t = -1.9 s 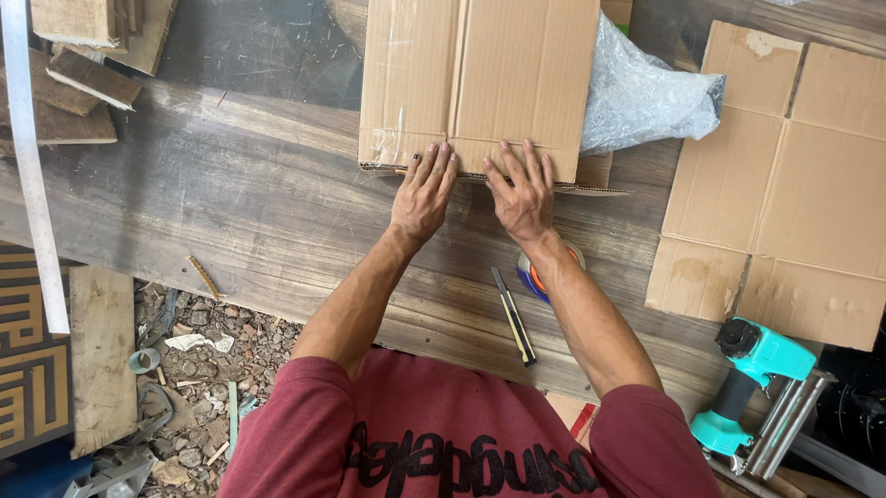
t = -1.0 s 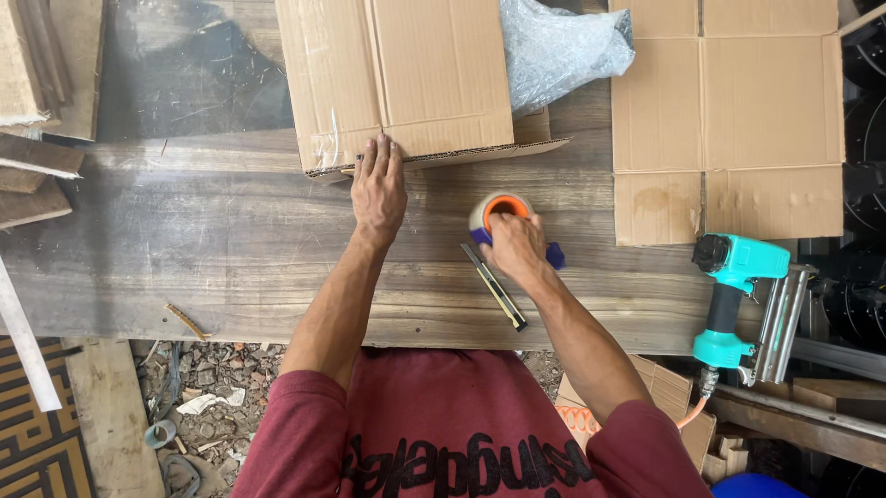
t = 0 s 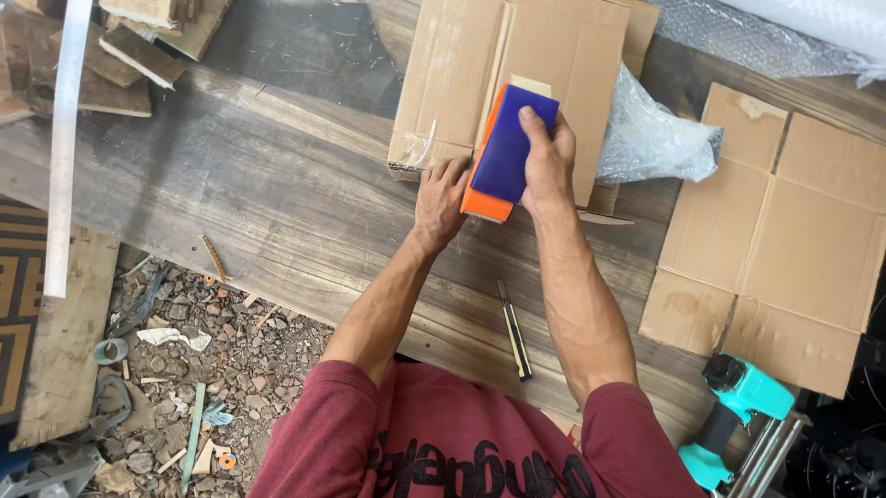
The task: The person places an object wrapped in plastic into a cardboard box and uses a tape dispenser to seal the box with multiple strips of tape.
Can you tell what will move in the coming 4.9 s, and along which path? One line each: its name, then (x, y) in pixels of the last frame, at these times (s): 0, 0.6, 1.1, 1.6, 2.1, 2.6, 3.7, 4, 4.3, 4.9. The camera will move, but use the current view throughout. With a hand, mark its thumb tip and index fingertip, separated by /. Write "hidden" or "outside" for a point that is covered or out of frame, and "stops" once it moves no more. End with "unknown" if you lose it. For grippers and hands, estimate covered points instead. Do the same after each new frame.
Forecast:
orange and blue tape dispenser: (511, 147) (496, 126) (469, 112) (473, 113) (463, 100) (448, 94) (438, 85) (443, 89) (446, 90) (450, 86)
left hand: (468, 184)/(476, 168) (449, 185)/(449, 177) (451, 187)/(444, 181) (454, 193)/(436, 161) (444, 178)/(450, 172) (420, 251)/(425, 251) (424, 190)/(424, 191) (423, 184)/(421, 189) (431, 189)/(431, 195) (446, 200)/(427, 187)
right hand: (522, 105)/(525, 115) (527, 84)/(522, 99) (506, 74)/(491, 96) (500, 87)/(483, 97) (497, 77)/(474, 85) (466, 88)/(462, 72) (449, 80)/(448, 81) (455, 87)/(451, 83) stops

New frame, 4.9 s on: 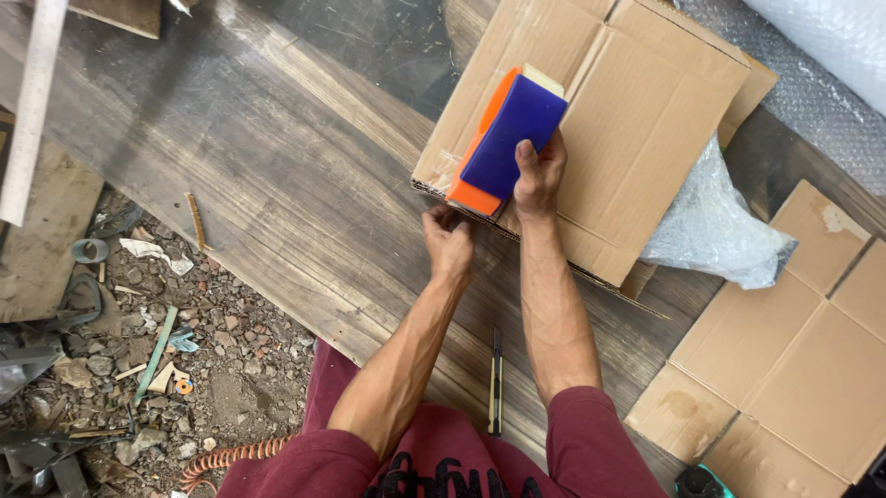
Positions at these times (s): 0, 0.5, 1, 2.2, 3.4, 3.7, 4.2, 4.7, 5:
orange and blue tape dispenser: (509, 137) (512, 121) (507, 114) outside outside outside outside outside outside
left hand: (465, 227)/(449, 205) (460, 207)/(435, 180) (459, 199)/(434, 181) (473, 174)/(466, 135) (519, 157)/(520, 94) (553, 105)/(542, 48) (571, 78)/(555, 15) (580, 72)/(564, 5) (581, 52)/(562, 12)
right hand: (521, 135)/(518, 120) (528, 110)/(522, 94) (519, 97)/(517, 94) outside outside outside outside outside outside

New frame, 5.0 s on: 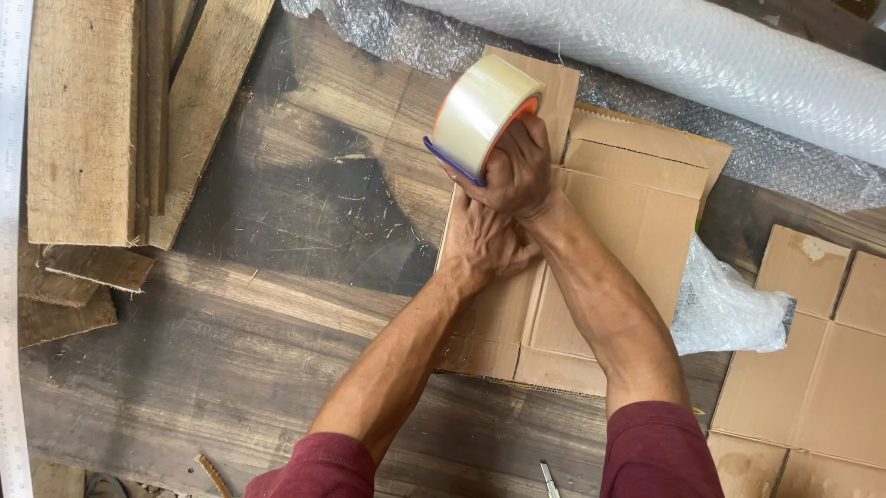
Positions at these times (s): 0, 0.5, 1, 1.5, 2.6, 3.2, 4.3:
orange and blue tape dispenser: (482, 119) (553, 165) (643, 73) (614, 242) (560, 404) (483, 446) (534, 470)
left hand: (550, 238)/(515, 187) (549, 238)/(519, 168) (562, 238)/(521, 153) (567, 230)/(543, 156) (481, 403)/(485, 341) (416, 440)/(423, 427) (447, 458)/(431, 417)
right hand: (439, 159)/(486, 159) (509, 169)/(543, 151) (573, 111)/(606, 107) (617, 228)/(634, 220) (618, 389)/(587, 377) (524, 428)/(509, 424) (519, 452)/(549, 443)

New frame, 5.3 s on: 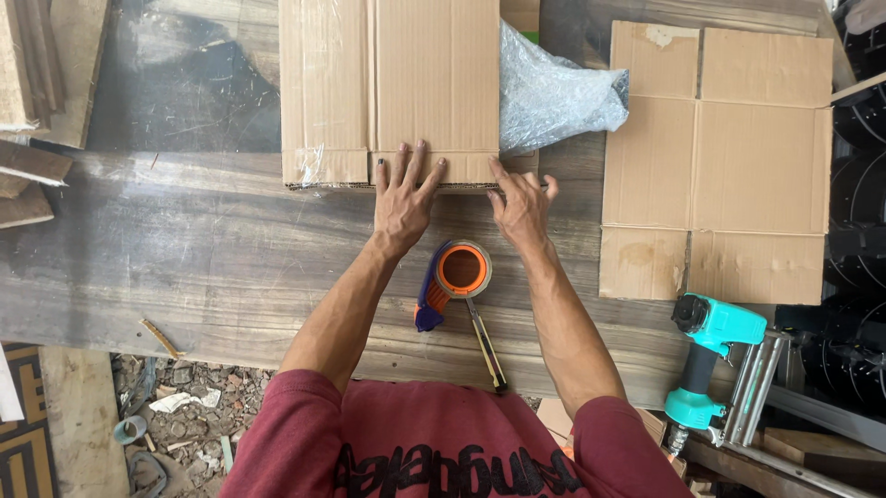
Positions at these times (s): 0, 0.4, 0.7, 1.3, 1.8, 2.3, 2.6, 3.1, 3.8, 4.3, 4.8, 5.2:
cardboard box with bubble-wrapped item: (392, 80) (392, 80) (392, 80) (392, 80) (392, 80) (392, 80) (392, 80) (392, 80) (392, 80) (392, 80) (392, 80) (340, 152)
orange and blue tape dispenser: (453, 278) (444, 278) (449, 277) (461, 199) (388, 102) (351, 77) (354, 58) (358, 58) (361, 54) (360, 52) (342, 91) (291, 151)
left hand: (434, 195)/(444, 160) (432, 201)/(439, 161) (425, 250)/(409, 235) (429, 276)/(433, 274) (389, 256)/(401, 258) (378, 196)/(388, 198) (378, 188)/(376, 208) (377, 195)/(376, 208) (387, 184)/(379, 182) (383, 177)/(371, 186) (352, 176)/(352, 196) (304, 240)/(309, 248)
right hand: (492, 193)/(493, 159) (420, 275)/(453, 263) (414, 280)/(439, 274) (464, 191)/(469, 181) (379, 73)/(385, 65) (333, 52)/(343, 49) (331, 34)/(348, 30) (333, 34)/(364, 44) (332, 34)/(360, 29) (333, 32)/(360, 29) (311, 74)/(347, 76) (258, 136)/(294, 132)

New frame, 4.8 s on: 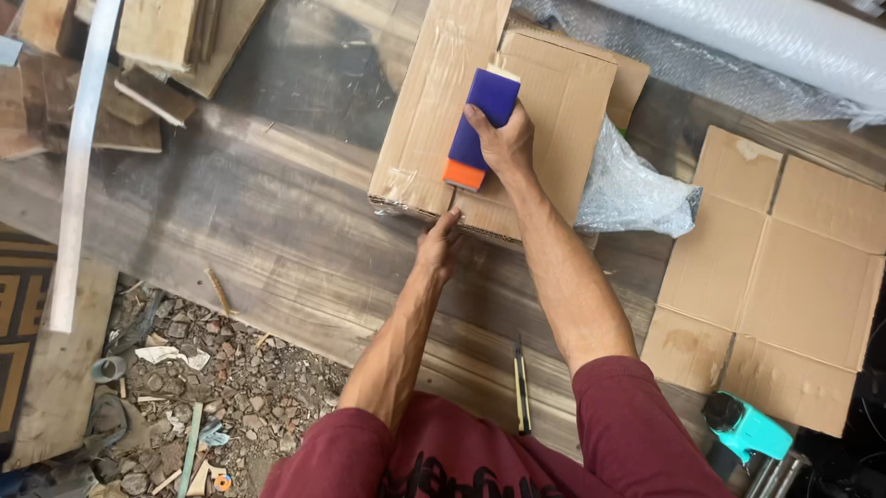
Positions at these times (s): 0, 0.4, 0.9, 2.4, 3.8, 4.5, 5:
cardboard box with bubble-wrapped item: (494, 130) (447, 172) (449, 170) (440, 173) (440, 164) stops
orange and blue tape dispenser: (482, 125) (413, 164) (402, 165) (458, 65) (443, 29) (437, 87) (521, 61)
left hand: (463, 199)/(441, 214) (389, 242)/(380, 249) (334, 200)/(327, 212) (422, 236)/(383, 162) (447, 158)/(439, 127) (437, 148)/(429, 113) (455, 131)/(452, 105)
right hand: (465, 103)/(489, 112) (401, 143)/(428, 147) (397, 144)/(425, 153) (456, 44)/(479, 61) (408, 76)/(444, 73) (428, 120)/(439, 128) (490, 75)/(515, 78)

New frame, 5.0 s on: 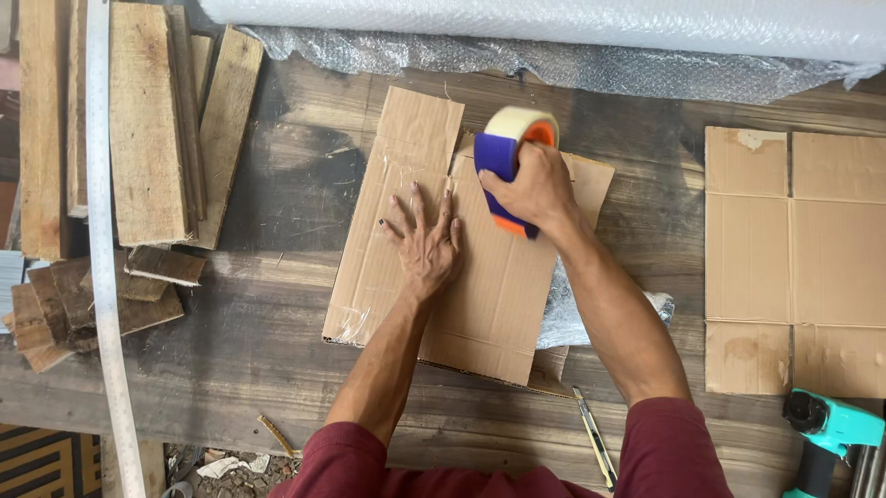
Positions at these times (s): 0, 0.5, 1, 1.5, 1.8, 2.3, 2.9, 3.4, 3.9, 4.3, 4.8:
cardboard box with bubble-wrapped item: (454, 255) (454, 255) (454, 255) (449, 248) (456, 262) (523, 276) (533, 283) (524, 282) (530, 276) (521, 276) (521, 277)
orange and blue tape dispenser: (515, 163) (554, 261) (555, 278) (536, 365) (592, 337) (679, 339) (689, 355) (684, 365) stops
left hand: (459, 221)/(447, 193) (492, 255)/(469, 207) (421, 260)/(370, 219) (385, 265)/(350, 269) (406, 315)/(374, 325) (603, 406)/(548, 378) (464, 353)/(414, 338) (424, 364)/(399, 343) (409, 392)/(395, 386) (414, 396)/(388, 356) (403, 356)/(400, 348)
right hand: (484, 173)/(506, 164) (520, 276)/(543, 267) (517, 293)/(541, 283) (509, 374)/(514, 364) (567, 341)/(564, 331) (641, 338)/(661, 323) (657, 346)/(680, 334) (539, 358)/(572, 309) (492, 367)/(527, 316) (477, 378)/(513, 323) (476, 377)/(513, 321)

